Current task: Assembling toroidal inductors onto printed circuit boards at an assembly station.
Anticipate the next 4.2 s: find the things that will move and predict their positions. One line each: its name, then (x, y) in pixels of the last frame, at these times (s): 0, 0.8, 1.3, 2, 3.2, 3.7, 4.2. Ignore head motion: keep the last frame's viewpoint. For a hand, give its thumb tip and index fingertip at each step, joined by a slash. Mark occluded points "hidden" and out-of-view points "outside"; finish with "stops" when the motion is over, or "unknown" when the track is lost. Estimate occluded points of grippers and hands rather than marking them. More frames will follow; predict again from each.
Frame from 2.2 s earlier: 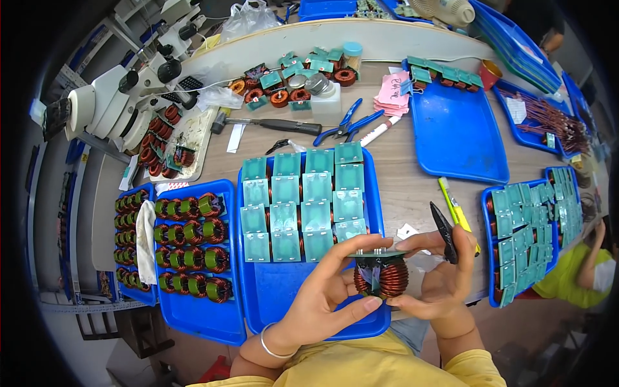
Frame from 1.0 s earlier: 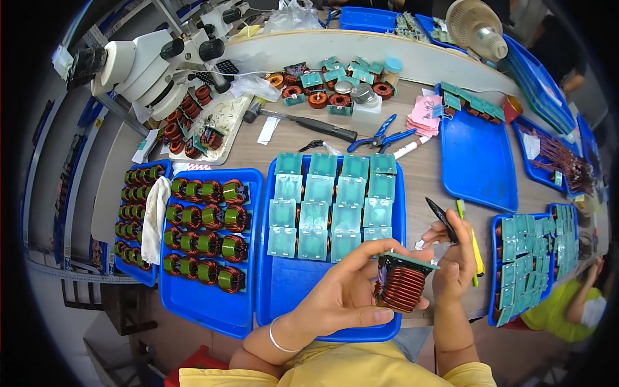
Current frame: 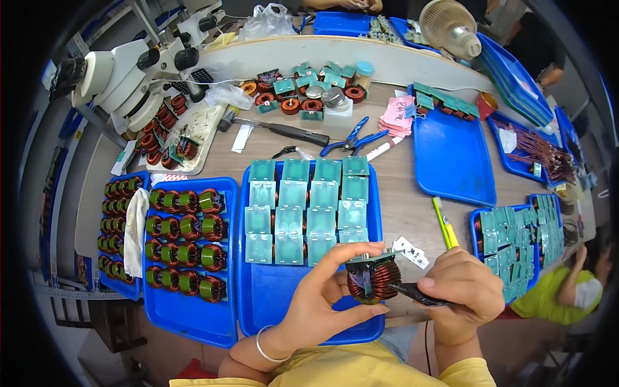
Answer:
black pointed hand tool: (418, 293) (406, 291) (405, 283) (410, 280) stops
right hand: (412, 297)/(419, 280) (401, 299)/(406, 282) (403, 292)/(405, 272) (411, 287)/(414, 276) (406, 284)/(411, 271) stops

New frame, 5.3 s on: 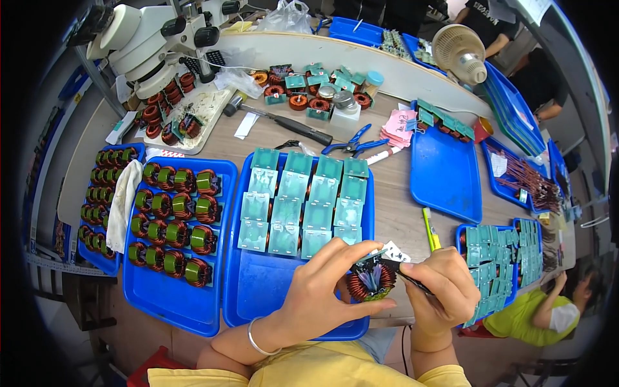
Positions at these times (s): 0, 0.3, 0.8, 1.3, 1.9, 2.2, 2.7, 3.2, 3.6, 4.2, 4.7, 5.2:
copper toroidal inductor on green board: (370, 277) (370, 276) (368, 276) (369, 274) (380, 285) (370, 288) (369, 287) (368, 285) (374, 283) (389, 291) (380, 295) (387, 294)
black pointed hand tool: (403, 272) (402, 271) (398, 274) (405, 277) (433, 285) (415, 291) (409, 288) (386, 295) (448, 283) (449, 275) (446, 277) (447, 286)
left hand: (387, 304)/(379, 245) (387, 303)/(378, 245) (387, 303)/(378, 243) (384, 299)/(379, 242) (391, 319)/(385, 261) (382, 311)/(380, 262) unknown
right hand: (400, 282)/(407, 268) (399, 281)/(407, 267) (392, 286)/(401, 266) (392, 288)/(398, 274) (421, 286)/(436, 275) (401, 292)/(413, 282) (398, 292)/(406, 279) (388, 299)/(388, 282) (429, 289)/(443, 277) (444, 277)/(449, 268) (441, 278)/(446, 266) (434, 297)/(444, 277)

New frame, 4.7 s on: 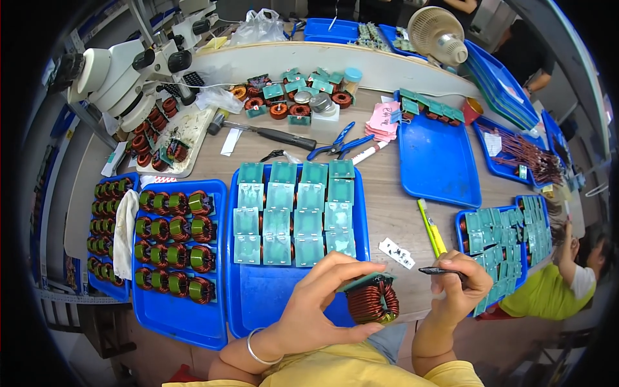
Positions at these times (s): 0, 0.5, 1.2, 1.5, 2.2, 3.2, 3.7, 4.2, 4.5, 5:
copper toroidal inductor on green board: (371, 298) (379, 296) (386, 298) (388, 300) (384, 307) (378, 298) (382, 300) stops
black pointed hand tool: (441, 272) (442, 283) (444, 262) (447, 263) (436, 261) (457, 256) (430, 262) (435, 266) stops
left hand: (378, 328)/(385, 267) (374, 327)/(375, 270) (371, 326)/(368, 272) (376, 337)/(370, 275) (378, 341)/(378, 278) (380, 331)/(374, 254) (376, 328)/(376, 272) unknown
right hand: (436, 274)/(440, 261) (428, 295)/(438, 273) (382, 328)/(441, 251) (384, 335)/(446, 253) (380, 333)/(435, 248) (427, 308)/(462, 242) (384, 326)/(432, 251) (385, 326)/(435, 255) stops

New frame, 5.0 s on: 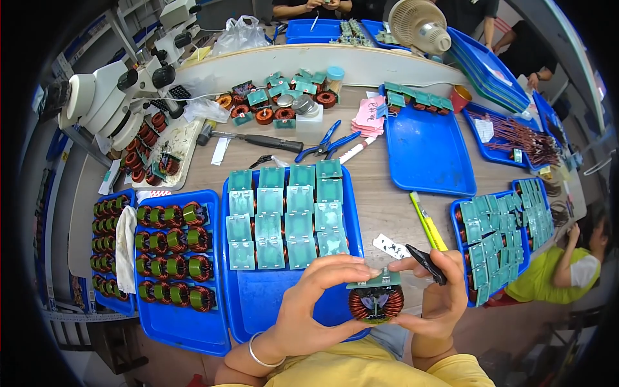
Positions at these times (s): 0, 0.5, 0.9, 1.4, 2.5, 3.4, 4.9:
copper toroidal inductor on green board: (375, 297) (375, 296) (369, 295) (357, 293) hidden hidden (371, 295)
black pointed hand tool: (427, 263) (423, 260) (410, 253) (415, 302) (402, 302) (400, 300) (426, 259)
left hand: (370, 323)/(367, 275) (372, 320)/(366, 275) (370, 324)/(357, 272) (369, 317)/(348, 274) unknown
right hand: (379, 322)/(426, 251) (379, 319)/(421, 247) (381, 320)/(410, 237) (399, 302)/(413, 291) (390, 303)/(395, 289) (393, 304)/(394, 287) (376, 322)/(424, 246)

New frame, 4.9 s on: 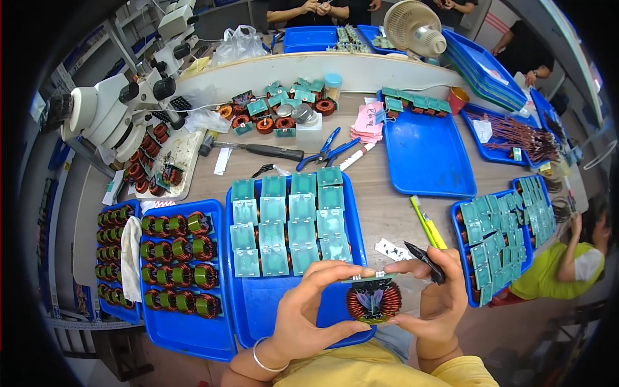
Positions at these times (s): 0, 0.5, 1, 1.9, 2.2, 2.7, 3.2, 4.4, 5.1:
copper toroidal inductor on green board: (373, 299) (375, 297) (379, 298) (384, 294) (374, 288) (187, 330) (163, 329) stops
black pointed hand tool: (426, 262) (427, 255) (423, 251) (434, 251) (415, 241) (418, 245) (401, 255) (406, 280) (397, 295)
left hand: (368, 330)/(355, 269) (370, 336)/(354, 273) (345, 296)/(353, 277) (331, 293)/(326, 260) (374, 320)/(388, 296) (211, 341)/(155, 310) (171, 336)/(145, 314) (378, 310)/(377, 327) (369, 331)/(379, 339)
right hand: (380, 324)/(424, 250) (383, 327)/(427, 242) (393, 326)/(422, 234) (389, 319)/(435, 236) (381, 303)/(419, 228) (423, 261)/(417, 228) (418, 252)/(409, 244) (391, 292)/(386, 302) (380, 325)/(370, 319)

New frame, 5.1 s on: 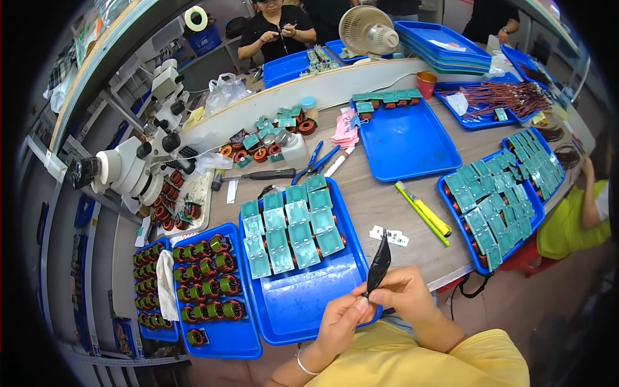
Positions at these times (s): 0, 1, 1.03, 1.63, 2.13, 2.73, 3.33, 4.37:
black pointed hand tool: (378, 266) (384, 291) (391, 285) (396, 231) (380, 213) (376, 205) (377, 207) (373, 245)
copper toroidal inductor on green board: (281, 259) (281, 259) (281, 259) (284, 268) (292, 265) (322, 256) (315, 261) (322, 263)
left hand: (359, 302)/(372, 310) (369, 321)/(375, 321) (377, 315)/(380, 312) (288, 278)/(278, 256) (290, 267)/(281, 248) (339, 283)/(322, 236) (327, 292)/(313, 238) (337, 292)/(320, 243)
right hand: (367, 295)/(358, 291) (377, 300)/(372, 302) (378, 297)/(373, 298) (400, 239)/(387, 226) (392, 218)/(384, 203) (385, 215)/(386, 199) (378, 222)/(379, 205) (372, 255)/(377, 242)

